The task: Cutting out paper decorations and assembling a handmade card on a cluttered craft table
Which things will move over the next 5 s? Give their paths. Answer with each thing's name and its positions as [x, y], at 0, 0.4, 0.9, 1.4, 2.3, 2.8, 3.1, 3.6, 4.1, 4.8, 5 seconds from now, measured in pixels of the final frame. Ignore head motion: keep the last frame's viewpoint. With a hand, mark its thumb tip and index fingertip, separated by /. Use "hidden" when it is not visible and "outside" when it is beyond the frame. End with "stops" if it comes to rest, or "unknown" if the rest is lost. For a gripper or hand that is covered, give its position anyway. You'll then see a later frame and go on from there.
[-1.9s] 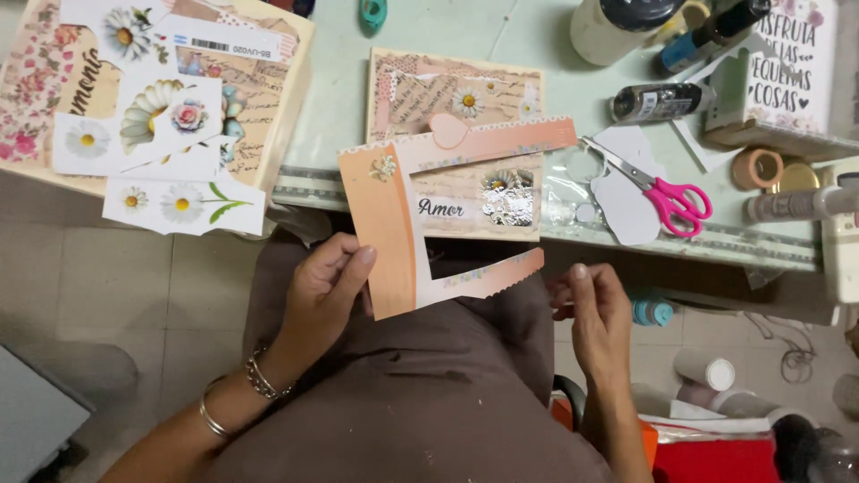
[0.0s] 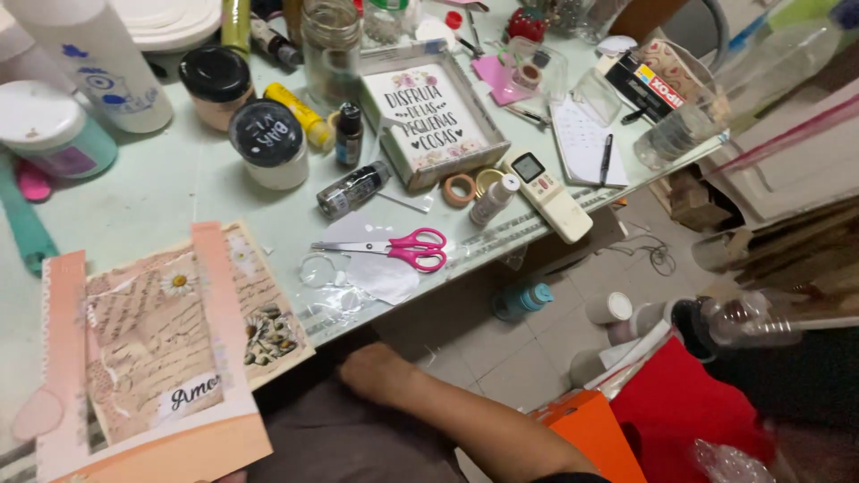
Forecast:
peach U-shaped decorative paper: hidden [217, 434] [219, 437] [205, 455] [229, 405] [243, 393] [250, 389] [258, 389] [257, 389] [254, 394] [254, 397]
pink-handled scissors: [392, 248] [392, 248] [385, 244] [416, 231] [389, 460] [355, 477] [337, 482] stops
right hand: [352, 379]/[354, 382] [403, 367]/[395, 355] [390, 266]/[382, 238] [401, 260]/[413, 228] outside/[367, 471] outside outside outside outside outside outside

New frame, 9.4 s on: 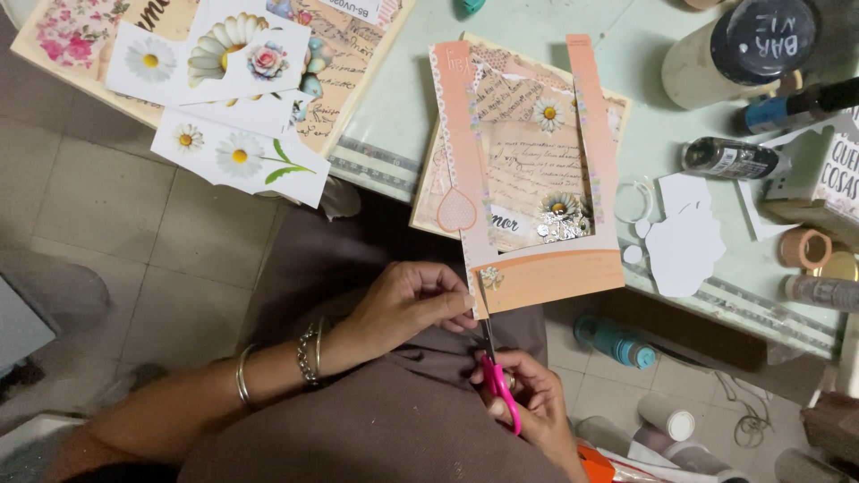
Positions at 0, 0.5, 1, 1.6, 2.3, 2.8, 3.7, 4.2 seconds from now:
peach U-shaped decorative paper: [545, 271] [545, 271] [547, 273] [543, 277] [494, 348] [489, 375] stops
pink-handled scissors: [493, 365] [491, 366] [491, 366] [492, 371] [584, 377] [568, 367] [560, 375] [559, 372]
left hand: [472, 300]/[468, 309] [473, 300]/[469, 309] [475, 303]/[472, 314] [464, 288]/[449, 271] [456, 322]/[481, 285] [451, 337]/[487, 300] stops
right hand: [488, 401]/[482, 366] [487, 400]/[482, 366] [487, 400]/[482, 362] [484, 406]/[482, 366] [596, 434]/[570, 374] [589, 419]/[560, 374] [577, 424]/[546, 379] [574, 415]/[544, 376]

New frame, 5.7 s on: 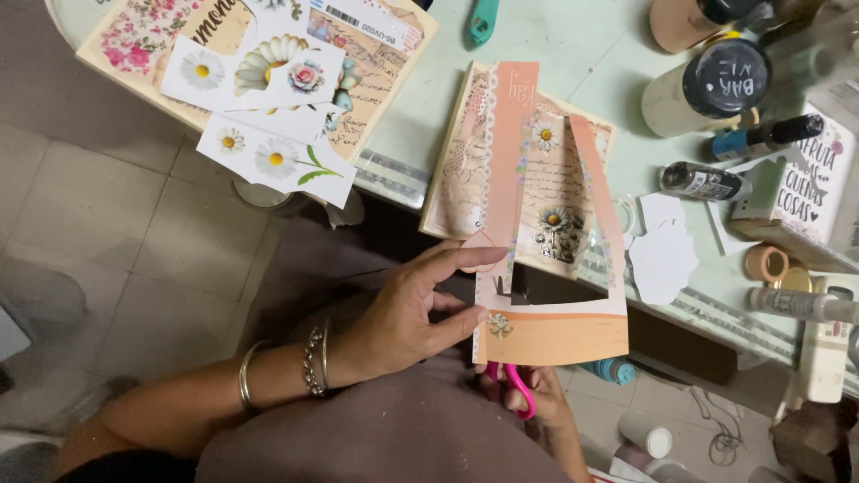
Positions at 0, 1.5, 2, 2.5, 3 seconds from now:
peach U-shaped decorative paper: [552, 330] [556, 324] [536, 317] [555, 327] [642, 367]
pink-handled scissors: [509, 373] [496, 365] [495, 366] [498, 376] [655, 408]
left hand: [481, 311]/[504, 257] [477, 288]/[484, 256] [482, 293]/[491, 259] [492, 301]/[500, 260] [561, 345]/[577, 309]
right hand: [502, 397]/[495, 356] [489, 393]/[481, 354] [488, 393]/[482, 348] [490, 407]/[485, 361] [631, 466]/[664, 388]

